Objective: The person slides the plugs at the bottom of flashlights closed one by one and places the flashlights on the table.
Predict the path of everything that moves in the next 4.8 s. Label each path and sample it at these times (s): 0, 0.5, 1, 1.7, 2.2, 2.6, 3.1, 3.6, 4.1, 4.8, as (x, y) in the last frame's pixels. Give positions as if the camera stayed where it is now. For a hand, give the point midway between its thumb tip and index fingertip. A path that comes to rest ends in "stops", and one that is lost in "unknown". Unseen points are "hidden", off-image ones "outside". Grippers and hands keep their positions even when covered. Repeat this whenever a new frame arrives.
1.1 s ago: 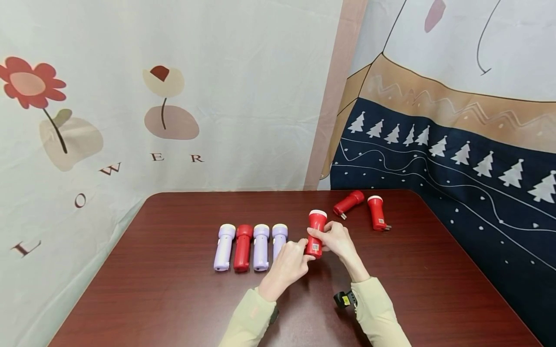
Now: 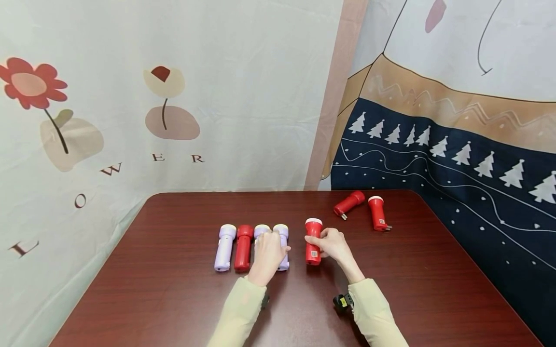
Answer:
red flashlight with white rim: (313, 241) (304, 245) (299, 247) stops
right hand: (305, 240) (294, 245) (289, 247) (290, 247) (312, 226) (340, 205) stops

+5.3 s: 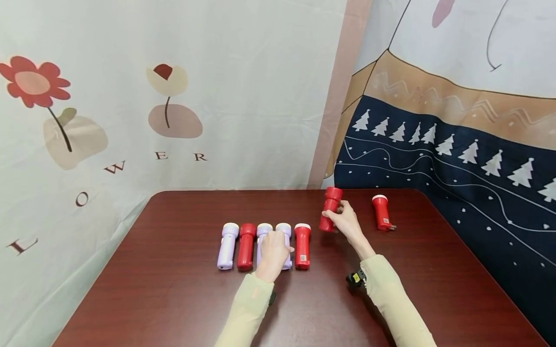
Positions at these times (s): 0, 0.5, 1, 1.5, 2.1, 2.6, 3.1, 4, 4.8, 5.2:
all-red flashlight: (330, 209) (323, 213) (320, 217) (318, 218) (317, 219) (315, 221) stops
left hand: (281, 247) (292, 236) (307, 237) (310, 238) (309, 240) (307, 241) stops
right hand: (323, 207) (314, 212) (312, 216) (310, 217) (309, 220) (307, 222) (305, 222) stops

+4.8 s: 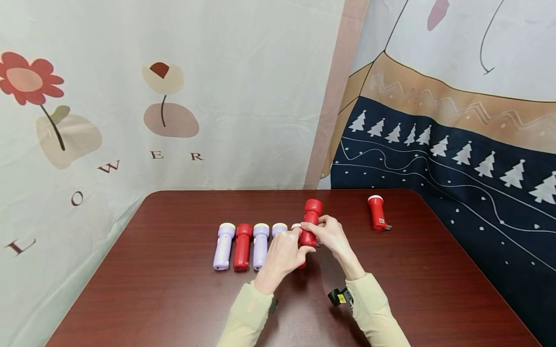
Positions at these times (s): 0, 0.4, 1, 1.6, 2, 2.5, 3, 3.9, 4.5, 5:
all-red flashlight: (310, 223) (311, 224) (311, 226) (310, 226) (310, 226) (311, 227) (316, 229) (318, 245) stops
left hand: (301, 242) (301, 244) (299, 245) (298, 245) (297, 247) (299, 247) (290, 246) (291, 255) stops
right hand: (301, 225) (301, 225) (302, 227) (302, 227) (302, 228) (302, 229) (307, 231) (309, 248) stops

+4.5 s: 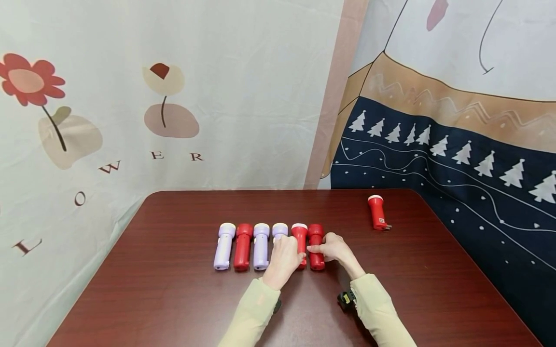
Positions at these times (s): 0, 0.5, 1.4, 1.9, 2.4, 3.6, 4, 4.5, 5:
red flashlight with white rim: (377, 212) (377, 212) (377, 212) (377, 212) (377, 212) (369, 210) (362, 212) (345, 219) (336, 223)
left hand: (292, 254) (292, 254) (291, 255) (292, 255) (292, 255) (292, 255) (292, 254) (294, 252) (311, 240)
right hand: (306, 251) (309, 248) (372, 202) (372, 210) (371, 212) (363, 209) (356, 211) (339, 217) (329, 221)

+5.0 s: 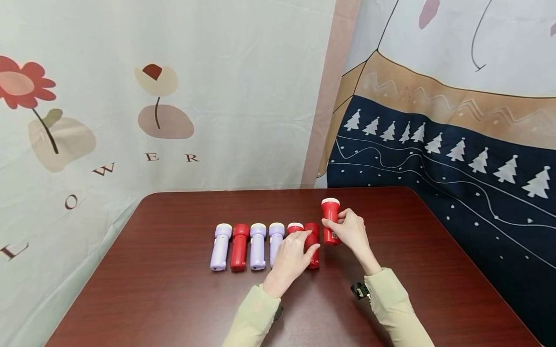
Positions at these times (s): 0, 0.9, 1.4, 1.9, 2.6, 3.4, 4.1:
red flashlight with white rim: (331, 222) (321, 225) stops
right hand: (325, 220) (315, 223) stops

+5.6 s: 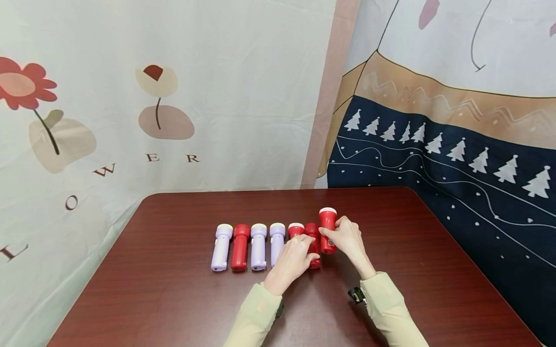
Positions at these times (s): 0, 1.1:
red flashlight with white rim: (328, 230) (332, 247)
right hand: (321, 229) (325, 245)

